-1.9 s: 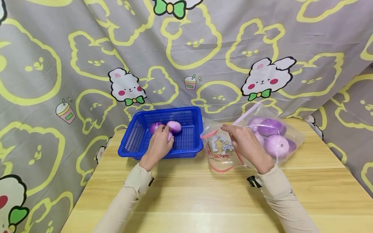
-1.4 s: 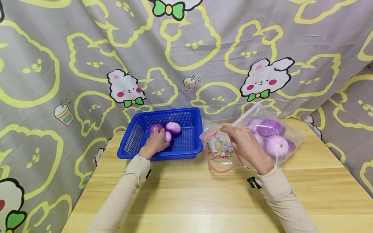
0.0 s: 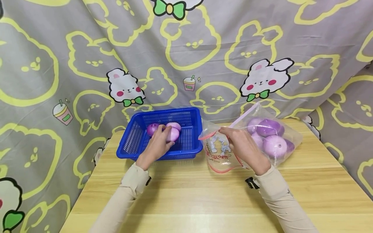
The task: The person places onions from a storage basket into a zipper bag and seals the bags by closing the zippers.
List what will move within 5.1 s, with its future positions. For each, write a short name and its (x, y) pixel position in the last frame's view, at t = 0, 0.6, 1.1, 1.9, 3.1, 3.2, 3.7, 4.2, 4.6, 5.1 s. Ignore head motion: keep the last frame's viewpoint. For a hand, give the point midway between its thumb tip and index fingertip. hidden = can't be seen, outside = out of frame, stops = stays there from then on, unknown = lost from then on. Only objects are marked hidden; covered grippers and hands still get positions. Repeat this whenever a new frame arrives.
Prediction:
pale purple onion: (171, 134) (180, 135) (192, 144) (222, 159) (222, 143) stops
left hand: (173, 135) (180, 139) (193, 149) (223, 163) (218, 159) (217, 160) (218, 161) (194, 145) (184, 140) (179, 134)
right hand: (224, 135) (224, 134) (226, 133) (226, 133) (226, 127) stops

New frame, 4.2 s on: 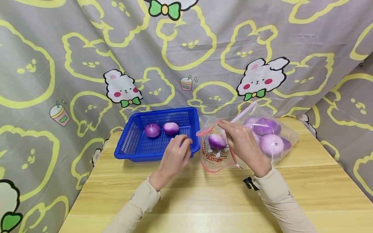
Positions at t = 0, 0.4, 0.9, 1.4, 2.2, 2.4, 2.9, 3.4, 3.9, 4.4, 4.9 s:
purple and white onion: (171, 128) (171, 128) (171, 128) (172, 129) (173, 128) (173, 129) (170, 130) (169, 131) (167, 129) (180, 125) (191, 126)
left hand: (190, 145) (181, 139) (177, 133) (176, 131) (174, 128) (173, 128) (170, 129) (169, 132) (169, 130) (181, 126) (193, 129)

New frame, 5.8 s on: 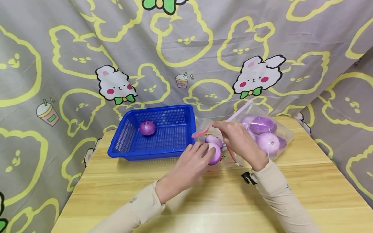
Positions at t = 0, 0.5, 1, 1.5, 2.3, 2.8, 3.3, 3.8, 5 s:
dark purple onion: (147, 128) (147, 128) (147, 128) (147, 128) (148, 128) (148, 128) (148, 129) (147, 132) (168, 127)
left hand: (209, 158) (207, 160) (207, 170) (185, 151) (154, 129) (150, 128) (148, 130) (147, 133) (169, 129)
right hand: (217, 128) (217, 128) (217, 133) (217, 136) (221, 136) (220, 136) (219, 137) (218, 138) (221, 135)

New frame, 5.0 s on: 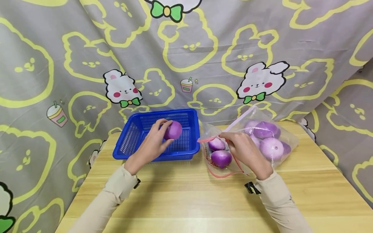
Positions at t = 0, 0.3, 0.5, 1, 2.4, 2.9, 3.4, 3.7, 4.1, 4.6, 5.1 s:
purple and white onion: (221, 159) (221, 159) (221, 159) (221, 159) (221, 159) (238, 146) hidden hidden hidden hidden hidden
dark purple onion: (173, 130) (186, 135) (196, 146) (220, 157) (217, 146) (219, 137) hidden hidden hidden hidden hidden
Toy Story bag with red zipper: (220, 152) (220, 152) (220, 151) (222, 152) (223, 155) (233, 141) (235, 149) (232, 152) (234, 154) (236, 156) hidden
left hand: (173, 132) (186, 139) (196, 150) (219, 157) (206, 132) (200, 120) (208, 109) (243, 122) (240, 127) (232, 131) unknown
right hand: (225, 138) (224, 138) (224, 138) (225, 137) (229, 165) (268, 139) (257, 120) (242, 123) (241, 128) (247, 129) unknown

